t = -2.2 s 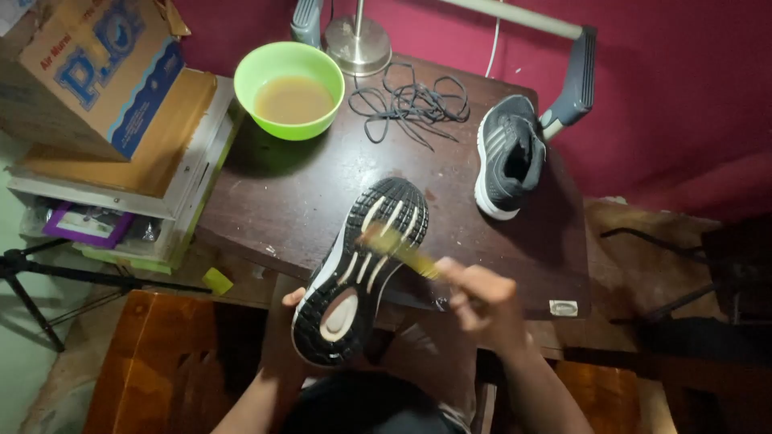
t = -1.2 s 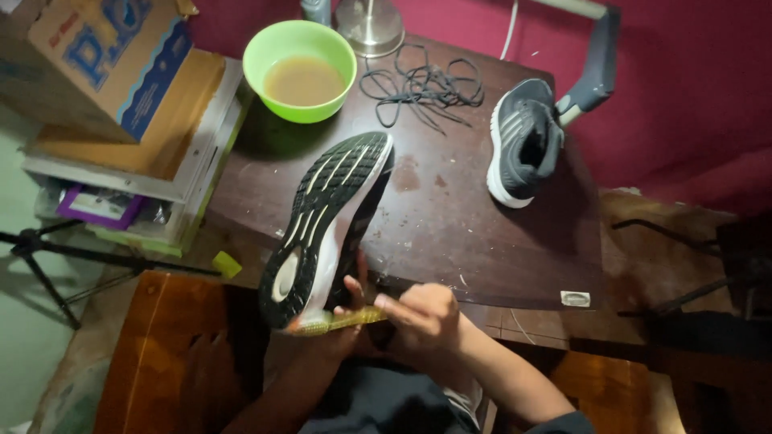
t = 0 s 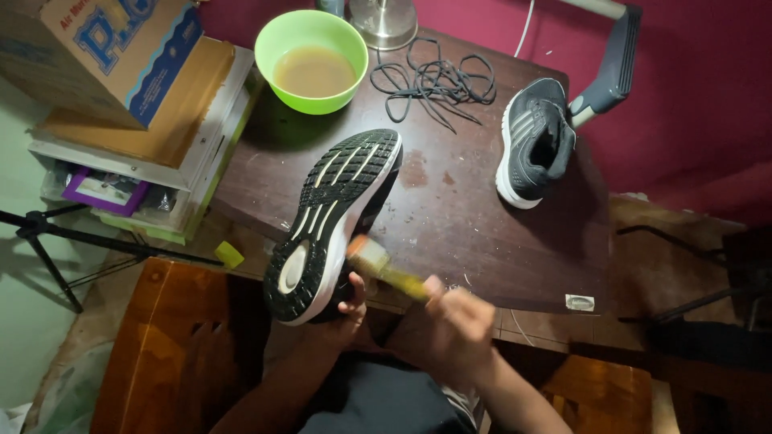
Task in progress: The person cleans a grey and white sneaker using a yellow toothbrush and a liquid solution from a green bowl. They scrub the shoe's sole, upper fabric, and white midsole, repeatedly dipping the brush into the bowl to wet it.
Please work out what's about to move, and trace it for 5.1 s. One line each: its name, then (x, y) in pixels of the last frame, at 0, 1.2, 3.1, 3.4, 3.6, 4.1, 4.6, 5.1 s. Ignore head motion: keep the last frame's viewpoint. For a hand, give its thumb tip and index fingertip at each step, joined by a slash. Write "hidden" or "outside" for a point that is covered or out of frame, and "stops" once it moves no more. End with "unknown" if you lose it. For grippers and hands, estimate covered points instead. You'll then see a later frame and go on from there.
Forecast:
grey and white sneaker: (335, 227) (330, 222) (392, 195) (384, 202) (384, 202) (398, 193) (425, 180) (421, 186)
yellow toothbrush: (401, 278) (383, 277) hidden (704, 407) (685, 282) (517, 240) (513, 256) (499, 253)
left hand: (314, 268)/(351, 242) (310, 259)/(340, 240) (399, 248)/(389, 228) (374, 248)/(361, 222) (330, 241)/(332, 230) (407, 269)/(385, 243) (430, 255)/(423, 230) (421, 223)/(423, 180)
right hand: (435, 294)/(431, 300) (419, 306)/(411, 284) unknown

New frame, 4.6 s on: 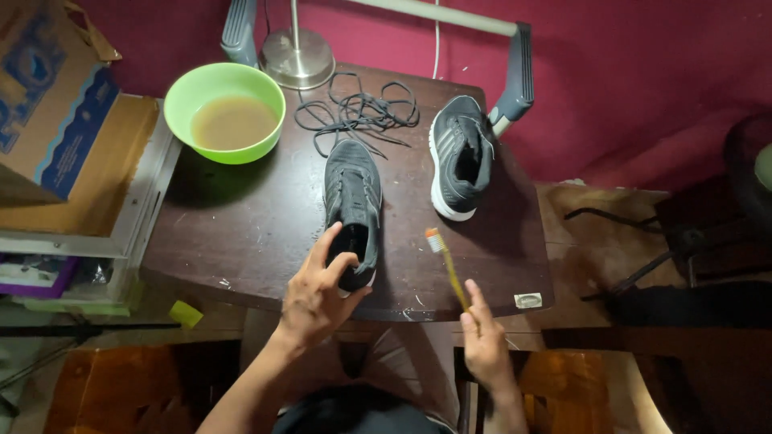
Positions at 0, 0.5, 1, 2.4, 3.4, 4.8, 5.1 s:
grey and white sneaker: (352, 215) (353, 219) (349, 225) (350, 245) (353, 245) (339, 247) (335, 247)
yellow toothbrush: (451, 272) (436, 272) (390, 174) (417, 210) (421, 204) (417, 239) (374, 253)
left hand: (367, 290)/(353, 267) (355, 258)/(350, 216) (346, 223)/(349, 212) (347, 261)/(350, 252) (336, 265)/(344, 249) (329, 245)/(348, 243) (320, 242)/(327, 246)
right hand: (467, 316)/(471, 281) (442, 298)/(439, 288) (364, 235)/(382, 219) (378, 249)/(396, 244) (384, 246)/(399, 242) (436, 273)/(427, 244) (436, 310)/(393, 256)

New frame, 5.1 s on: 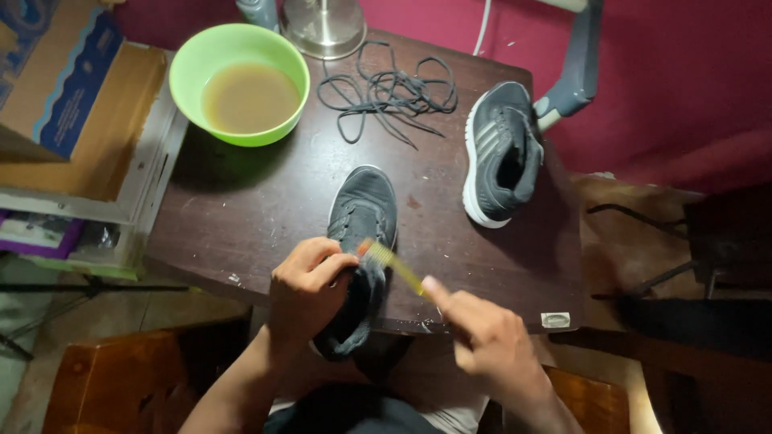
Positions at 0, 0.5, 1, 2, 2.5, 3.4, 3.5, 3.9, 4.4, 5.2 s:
grey and white sneaker: (358, 258) (355, 253) (352, 253) (345, 264) (347, 271) (350, 284) (350, 284) (356, 282) (363, 257) (378, 271)
yellow toothbrush: (403, 271) (380, 271) (368, 253) (281, 95) (282, 95) (278, 92) (277, 75) (281, 91) (407, 191) (428, 262)
left hand: (344, 257)/(352, 263) (340, 263)/(341, 273) (339, 261)/(330, 278) (344, 261)/(334, 273) (338, 276)/(341, 272) (349, 249)/(361, 238) (350, 255)/(355, 240) (360, 255)/(350, 236) (369, 276)/(342, 302) (330, 252)/(392, 255)
right hand: (467, 342)/(426, 279) (423, 338)/(400, 287) (390, 323)/(385, 269) (305, 106)/(305, 101) (320, 129)/(297, 104) (317, 126)/(292, 102) (319, 119)/(294, 88) (324, 127)/(298, 106) (425, 237)/(420, 204) (452, 323)/(444, 282)

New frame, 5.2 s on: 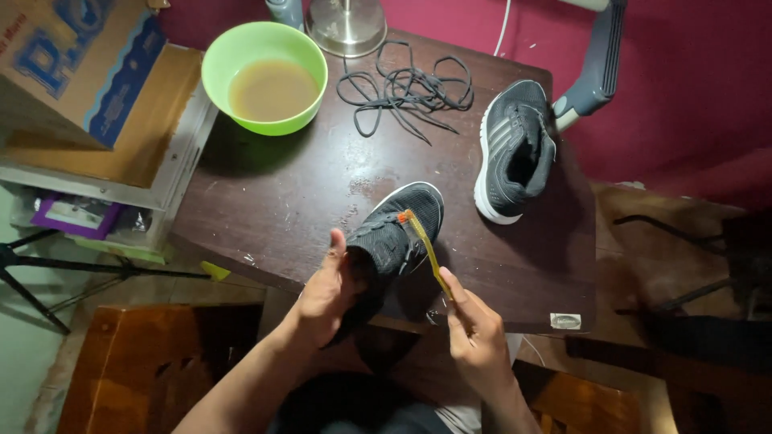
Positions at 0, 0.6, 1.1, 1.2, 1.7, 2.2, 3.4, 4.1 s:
grey and white sneaker: (379, 256) (369, 229) (376, 235) (377, 235) (377, 232) (368, 226) stops
yellow toothbrush: (429, 251) (445, 249) (407, 241) (388, 261) (388, 264) (390, 249) (371, 269) (388, 277)
left hand: (332, 232)/(394, 242) (366, 229)/(368, 224) (368, 274)/(381, 240) (368, 277)/(378, 252) (367, 283)/(365, 266) (359, 273)/(357, 285) (319, 279)/(361, 221) (319, 280)/(361, 219)
right hand: (451, 313)/(444, 271) (466, 305)/(459, 266) (445, 285)/(421, 253) (440, 310)/(409, 274) (441, 307)/(406, 274) (431, 313)/(405, 266) (421, 335)/(390, 291) (447, 347)/(411, 296)

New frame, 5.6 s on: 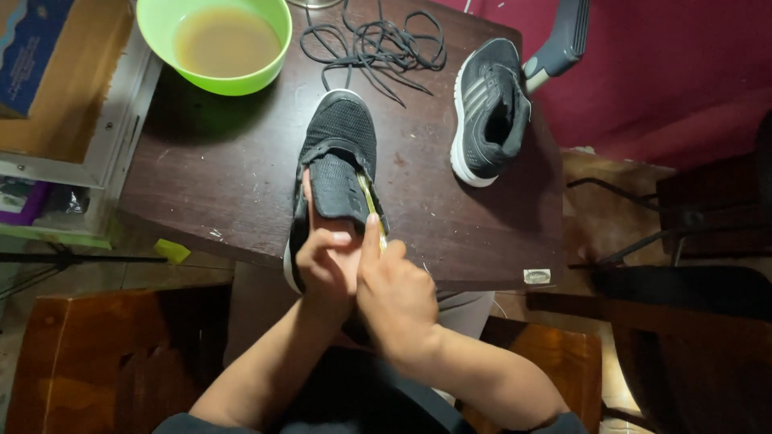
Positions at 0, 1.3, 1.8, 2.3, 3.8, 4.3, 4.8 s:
yellow toothbrush: (372, 210) (352, 243) (342, 205) (376, 180) (385, 185) (401, 169) (418, 152)
left hand: (342, 239)/(315, 163) (292, 208)/(329, 207) (295, 211)/(342, 186) (302, 200)/(344, 166) (319, 165)/(337, 147) (324, 161)/(334, 152) (324, 160)/(328, 154)
right hand: (375, 262)/(375, 217) (384, 328)/(365, 270) (370, 285)/(356, 228) (393, 241)/(387, 195) (414, 239)/(392, 199) (452, 201)/(420, 184) (469, 189)/(432, 163)

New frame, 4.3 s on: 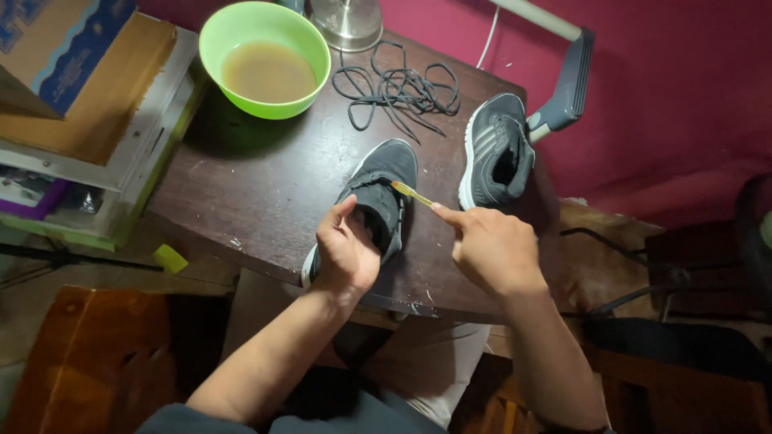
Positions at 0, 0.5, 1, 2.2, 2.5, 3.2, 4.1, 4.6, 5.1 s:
grey and white sneaker: (365, 213) (363, 213) (367, 213) (370, 212) (369, 213) (380, 228) (392, 249) stops
yellow toothbrush: (421, 199) (437, 185) (407, 195) (432, 198) (422, 216) (406, 232) (450, 257) (438, 274) (474, 276)
left hand: (357, 185)/(360, 178) (359, 183)/(355, 179) (363, 180)/(364, 178) (363, 192)/(369, 184) (380, 193)/(386, 184) (428, 247)/(419, 244) (425, 296)/(427, 297) (429, 288)/(428, 287) (437, 293)/(432, 297)
right hand: (466, 231)/(436, 214) (481, 222)/(449, 196) (451, 218)/(420, 206) (457, 240)/(441, 209) (448, 263)/(435, 232) (453, 284)/(429, 250) (512, 295)/(476, 260) (502, 315)/(465, 281) (529, 318)/(494, 285)

